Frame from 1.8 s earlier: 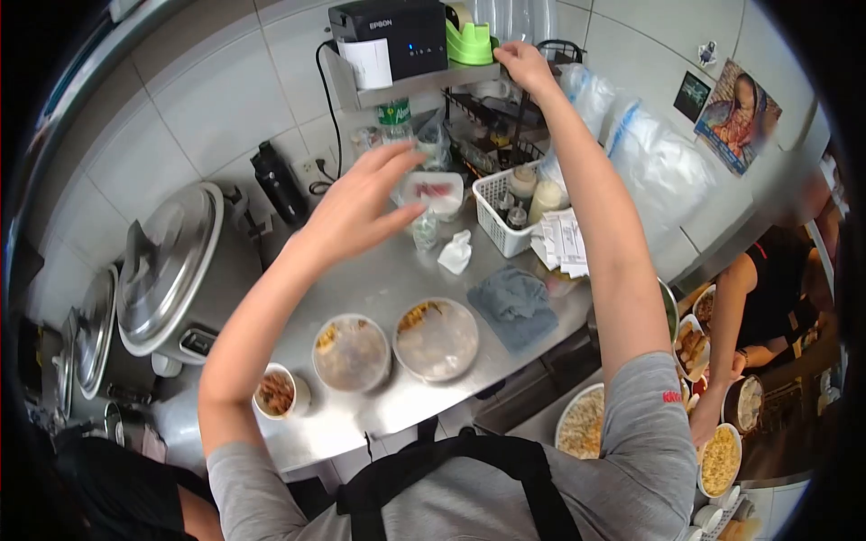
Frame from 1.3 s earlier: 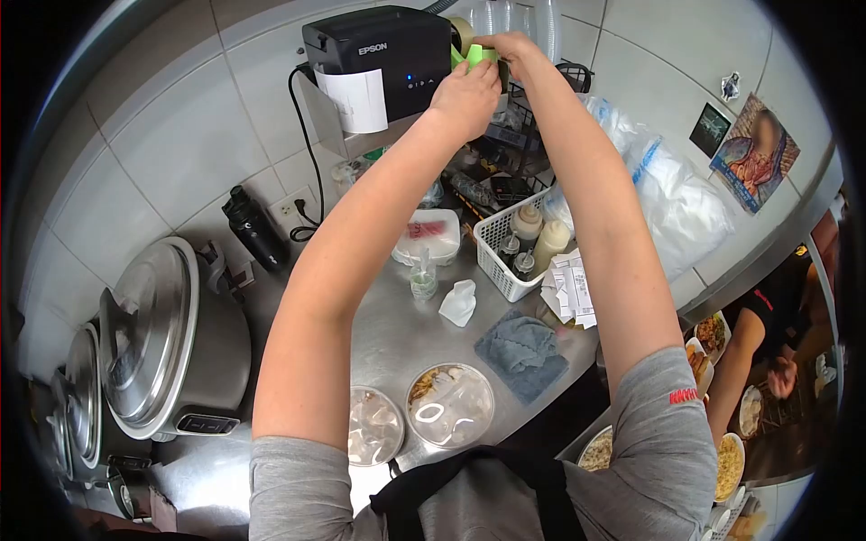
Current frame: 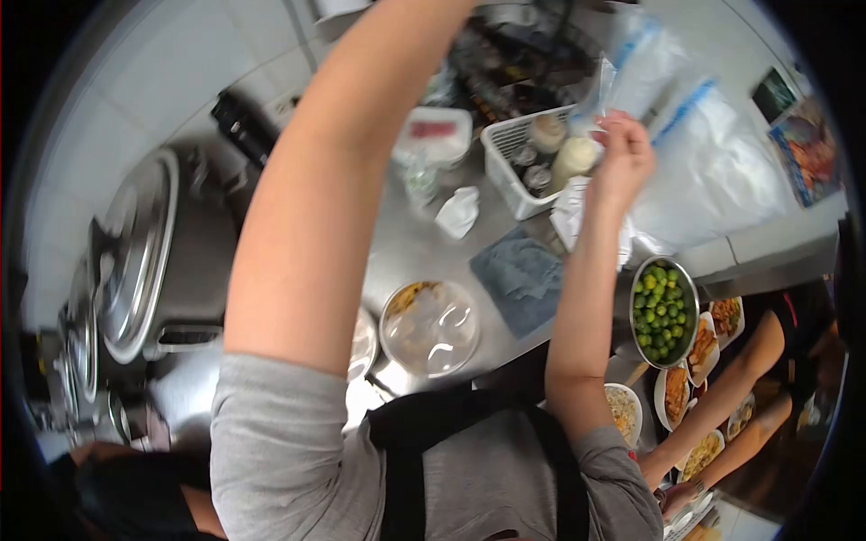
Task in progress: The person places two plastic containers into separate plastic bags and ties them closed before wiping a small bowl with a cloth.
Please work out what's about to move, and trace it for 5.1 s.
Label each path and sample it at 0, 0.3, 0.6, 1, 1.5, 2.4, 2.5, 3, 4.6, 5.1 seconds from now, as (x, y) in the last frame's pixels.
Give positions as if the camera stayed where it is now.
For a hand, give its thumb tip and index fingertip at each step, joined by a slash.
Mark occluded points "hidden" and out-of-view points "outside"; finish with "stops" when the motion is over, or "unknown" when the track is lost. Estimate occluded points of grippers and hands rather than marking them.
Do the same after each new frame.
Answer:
round lidded plastic food container: (361, 344) (361, 344) (361, 344) (361, 344) (343, 326) (335, 338) stops
strip of clear tape: hidden (557, 110) (309, 321) (333, 338) (340, 322) hidden hidden hidden hidden hidden
strip of clear tape: hidden hidden hidden hidden hidden hidden hidden outside (607, 187) (454, 334)

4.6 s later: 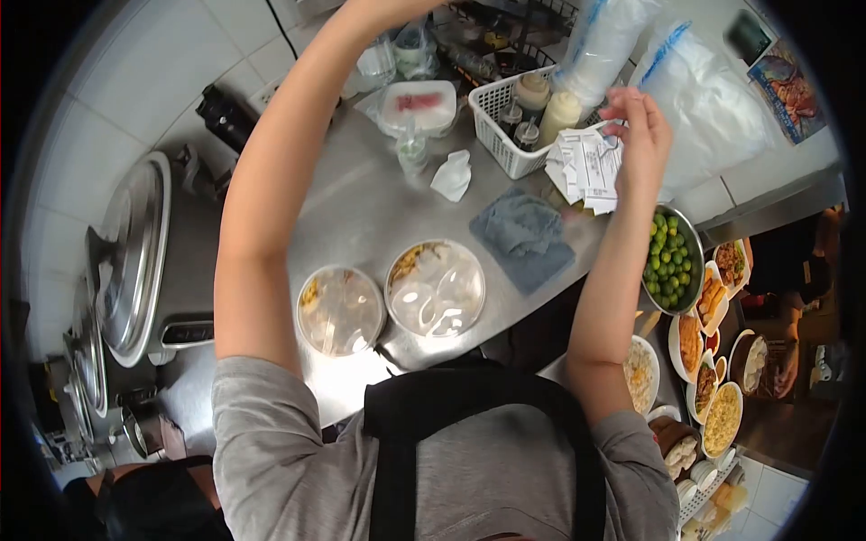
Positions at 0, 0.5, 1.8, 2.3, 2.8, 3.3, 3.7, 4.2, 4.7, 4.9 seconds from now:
round lidded plastic food container: (340, 311) (340, 311) (338, 302) (313, 267) (304, 268) stops
round lidded plastic food container: (434, 288) (434, 288) (419, 247) (411, 226) stops
clear plastic bag: hidden hidden hidden hidden (709, 117) (769, 144) (410, 312) (335, 357) (304, 391) (320, 422)
strip of clear tape: (595, 124) (460, 293) hidden hidden hidden hidden hidden hidden hidden hidden
left hand: outside (367, 261)/(380, 243) (376, 349)/(361, 283) (344, 305)/(331, 252) (367, 320)/(344, 264) (407, 349)/(354, 284) (377, 344)/(364, 308) (278, 372)/(248, 336) (224, 379)/(173, 337) (297, 401)/(304, 378)
right hand: (622, 92)/(614, 93) (514, 300)/(515, 301) (427, 308)/(430, 258) (539, 147)/(540, 95) (753, 83)/(755, 80) unknown

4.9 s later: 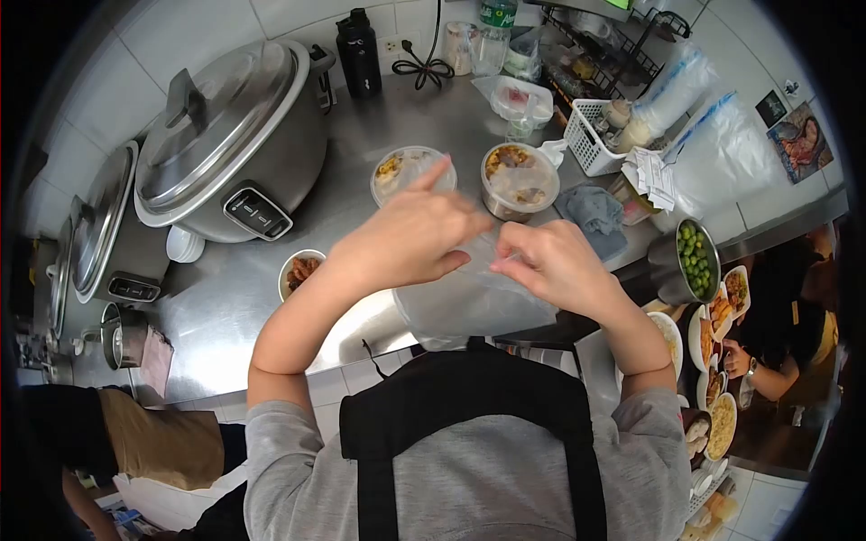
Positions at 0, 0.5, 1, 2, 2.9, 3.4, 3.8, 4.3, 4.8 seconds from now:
round lidded plastic food container: (410, 176) (410, 176) (410, 176) (410, 176) (410, 176) (410, 176) (412, 182) (431, 197) (444, 232)
clear plastic bag: (474, 284) (493, 274) (466, 304) (451, 282) (445, 280) (442, 264) (451, 273) stops
left hand: (459, 254)/(484, 226) (445, 292)/(451, 311) (422, 303)/(426, 292) (418, 289)/(413, 248) (431, 288)/(430, 267) (414, 277)/(412, 240) (413, 215)/(386, 171) (427, 245)/(386, 179) (430, 272)/(396, 216)
right hand: (499, 269)/(515, 250) (550, 201)/(543, 190) (527, 264)/(514, 260) (486, 269)/(476, 253) (471, 287)/(445, 252) (469, 236)/(461, 216) (440, 205)/(438, 144) (465, 233)/(474, 142) (468, 266)/(484, 196)

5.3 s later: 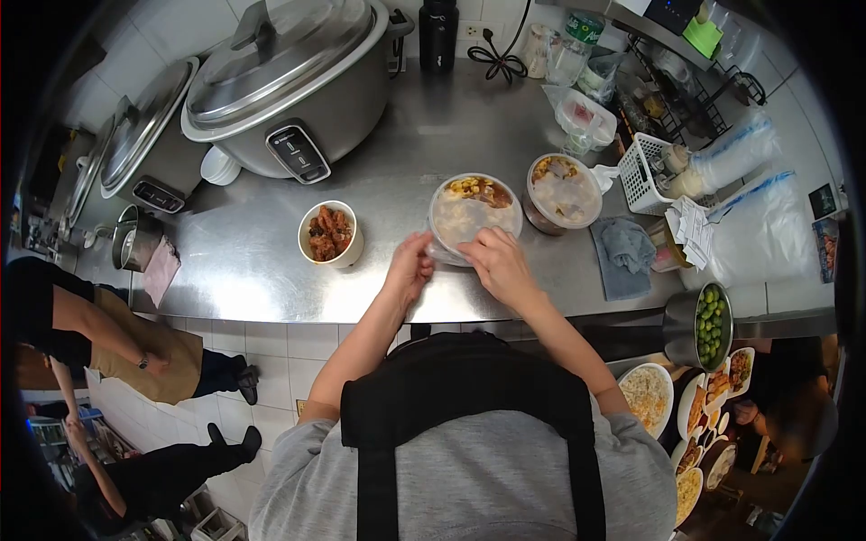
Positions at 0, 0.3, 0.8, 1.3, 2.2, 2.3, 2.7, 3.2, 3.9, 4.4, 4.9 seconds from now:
clear plastic bag: (456, 253) (465, 230) (463, 211) (470, 189) (473, 168) (481, 186) (471, 209) (437, 208) (467, 229) (484, 211) (502, 265)
left hand: (428, 229)/(427, 236) (450, 199)/(444, 210) (461, 152)/(448, 166) (419, 145)/(434, 130) (460, 211)/(447, 137) (487, 191)/(481, 151) (456, 211)/(439, 129) (454, 199)/(448, 213) (494, 204)/(484, 171) (505, 181)/(493, 165) unknown
right hand: (472, 254)/(465, 245) (463, 252)/(450, 244) (486, 182)/(491, 167) (549, 124)/(554, 113) (498, 234)/(509, 162) (463, 221)/(476, 155) (470, 182)/(471, 173) (495, 262)/(520, 185) (437, 205)/(450, 174) (496, 326)/(504, 324) unknown

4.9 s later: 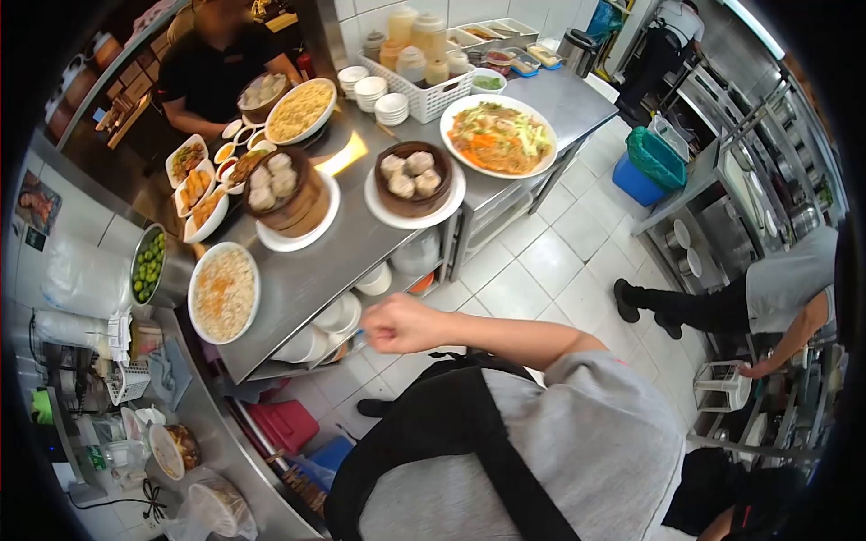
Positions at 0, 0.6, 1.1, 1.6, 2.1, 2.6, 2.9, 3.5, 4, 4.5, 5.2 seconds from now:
metal spoon: hidden hidden hidden hidden hidden hidden hidden hidden hidden (488, 26) (469, 19)

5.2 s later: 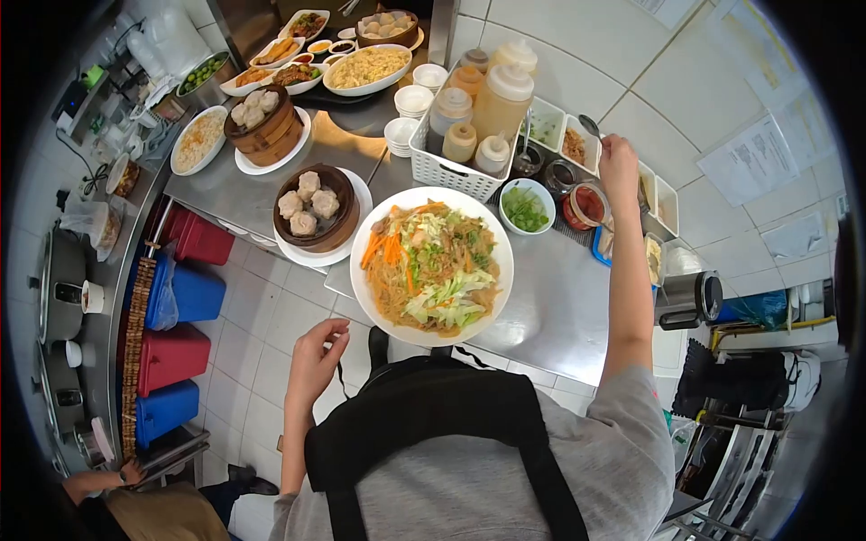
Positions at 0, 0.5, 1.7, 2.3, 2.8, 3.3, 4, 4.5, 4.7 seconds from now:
left hand: (346, 333)/(345, 321) (308, 366)/(309, 356) (143, 334)/(142, 324) (115, 265)/(102, 260) (96, 220)/(94, 216) (77, 233)/(74, 228) (95, 223)/(93, 214) (100, 214)/(100, 207) (100, 214)/(98, 206)
right hand: (607, 147)/(603, 139) (584, 129)/(586, 102) (239, 254)/(241, 255) (99, 229)/(100, 243) (98, 232)/(97, 200) (92, 227)/(90, 225) (95, 220)/(90, 217) (64, 218)/(64, 217) (75, 245)/(69, 247)

